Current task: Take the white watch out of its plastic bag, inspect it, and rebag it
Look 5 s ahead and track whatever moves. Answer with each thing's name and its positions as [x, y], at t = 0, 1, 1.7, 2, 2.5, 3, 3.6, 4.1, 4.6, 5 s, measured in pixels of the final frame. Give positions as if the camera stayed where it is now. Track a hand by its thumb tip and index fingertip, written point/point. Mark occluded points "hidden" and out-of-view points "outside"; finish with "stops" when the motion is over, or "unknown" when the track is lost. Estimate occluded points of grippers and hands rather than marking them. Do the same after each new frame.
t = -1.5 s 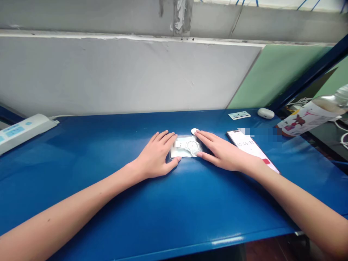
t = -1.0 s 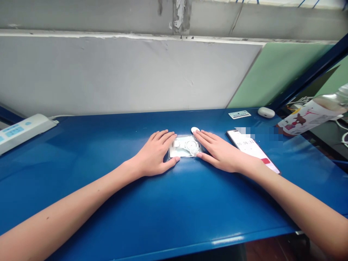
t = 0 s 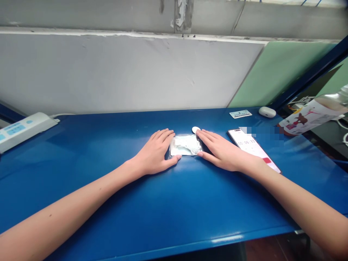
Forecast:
left hand: [180, 157]/[175, 135] [178, 156]/[183, 130] [180, 154]/[179, 137] [179, 150]/[175, 134] [178, 148]/[176, 134] [179, 148]/[171, 132] [180, 150]/[173, 136] [179, 150]/[172, 135] [179, 149]/[172, 135] [182, 154]/[176, 135]
right hand: [198, 155]/[194, 133] [204, 138]/[197, 135] [195, 155]/[190, 137] [194, 152]/[193, 135] [186, 145]/[191, 130] [189, 144]/[193, 132] [196, 139]/[192, 127] [200, 139]/[191, 131] [200, 141]/[195, 140] [197, 147]/[192, 138]

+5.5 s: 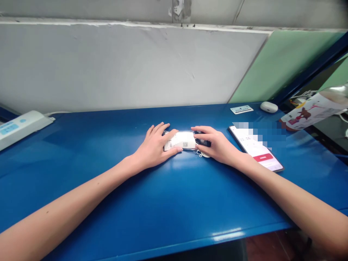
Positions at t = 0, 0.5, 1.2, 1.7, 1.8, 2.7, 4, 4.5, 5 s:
white wristwatch: hidden [197, 136] [199, 136] [196, 137] [197, 137] [201, 137] [196, 122] [190, 110] [181, 124]
clear plastic bag with white card and round tag: [181, 141] [182, 138] [181, 138] [182, 139] [182, 139] [182, 139] [182, 137] [170, 134] [170, 134]
left hand: [181, 149]/[177, 132] [180, 147]/[176, 129] [180, 147]/[175, 130] [180, 147]/[175, 128] [180, 147]/[175, 129] [181, 148]/[176, 131] [181, 138]/[174, 110] [184, 136]/[188, 137] [189, 134]/[198, 140]
right hand: [196, 145]/[190, 141] [198, 142]/[193, 138] [203, 140]/[200, 138] [196, 144]/[192, 133] [195, 143]/[193, 135] [198, 143]/[196, 137] [206, 120]/[200, 118] [176, 101]/[197, 110] [179, 97]/[175, 113]

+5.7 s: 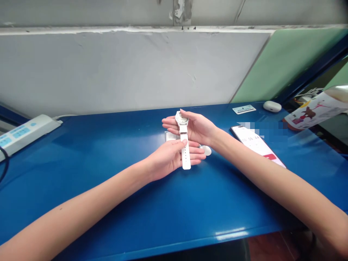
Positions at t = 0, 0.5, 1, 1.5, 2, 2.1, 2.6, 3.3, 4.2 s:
left hand: [189, 140]/[199, 145] [189, 141]/[199, 145] [190, 141]/[199, 146] [190, 140]/[197, 143] [192, 139]/[197, 141] [189, 137]/[195, 140] [196, 143]/[204, 148] [195, 147]/[206, 151] [193, 146]/[203, 151]
right hand: [179, 113]/[168, 117] [181, 112]/[167, 117] [182, 113]/[167, 117] [185, 110]/[169, 112] [182, 108]/[172, 112] [182, 103]/[177, 109] [178, 110]/[165, 113] [179, 111]/[167, 120] [180, 112]/[167, 116]

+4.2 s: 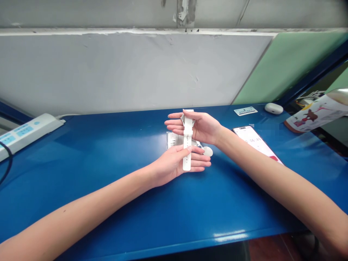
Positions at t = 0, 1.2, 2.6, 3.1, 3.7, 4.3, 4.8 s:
white wristwatch: [188, 131] [193, 121] [187, 131] [183, 121] [198, 135] [203, 137] [200, 138]
clear plastic bag with white card and round tag: [177, 139] [177, 139] [177, 139] [177, 139] [188, 143] [188, 139] [188, 140]
left hand: [195, 146]/[205, 152] [188, 132]/[200, 136] [197, 141]/[201, 144] [180, 133]/[184, 127] [187, 152]/[184, 132] [183, 147]/[185, 132] [184, 148]/[185, 133]
right hand: [182, 113]/[170, 117] [193, 100]/[183, 101] [183, 106]/[169, 116] [191, 121]/[180, 113] [215, 138]/[205, 133] [218, 141]/[208, 138] [210, 145]/[199, 139]

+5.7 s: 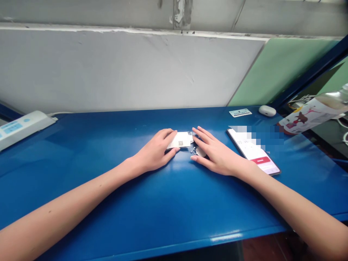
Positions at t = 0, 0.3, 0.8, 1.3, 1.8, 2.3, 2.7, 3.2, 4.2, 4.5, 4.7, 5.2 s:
left hand: [178, 149]/[179, 134] [179, 149]/[180, 135] [182, 157]/[181, 135] [181, 157]/[180, 135] [181, 156]/[180, 135] [182, 156]/[181, 136] [179, 153]/[180, 136] stops
right hand: [192, 160]/[189, 139] [190, 163]/[189, 148] [200, 146]/[197, 128] [195, 153]/[190, 137] [195, 149]/[187, 139] [195, 149]/[187, 141] [194, 151]/[186, 142] [190, 155]/[183, 143] [182, 156]/[185, 139] [185, 154]/[185, 136] [184, 157]/[183, 135] [198, 138]/[191, 130]

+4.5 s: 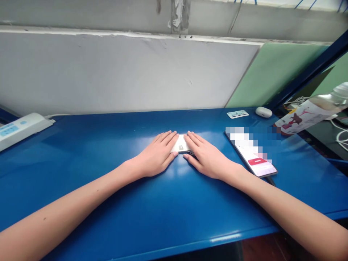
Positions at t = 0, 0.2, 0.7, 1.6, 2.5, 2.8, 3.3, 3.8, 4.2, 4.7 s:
white wristwatch: hidden hidden hidden [190, 131] [184, 146] stops
clear plastic bag with white card and round tag: [181, 144] [181, 143] [182, 143] [186, 134] [184, 149] stops
left hand: [177, 153]/[179, 137] [177, 153]/[179, 137] [177, 152]/[179, 137] [174, 145]/[178, 134] [181, 159]/[179, 135] [180, 158]/[179, 136] [180, 160]/[183, 138] [173, 148]/[180, 144] [177, 155]/[187, 143] [176, 151]/[179, 133]
right hand: [184, 156]/[183, 137] [182, 158]/[182, 136] [196, 139]/[189, 132] [202, 130]/[199, 130] [190, 147]/[188, 131] [186, 164]/[185, 133] stops

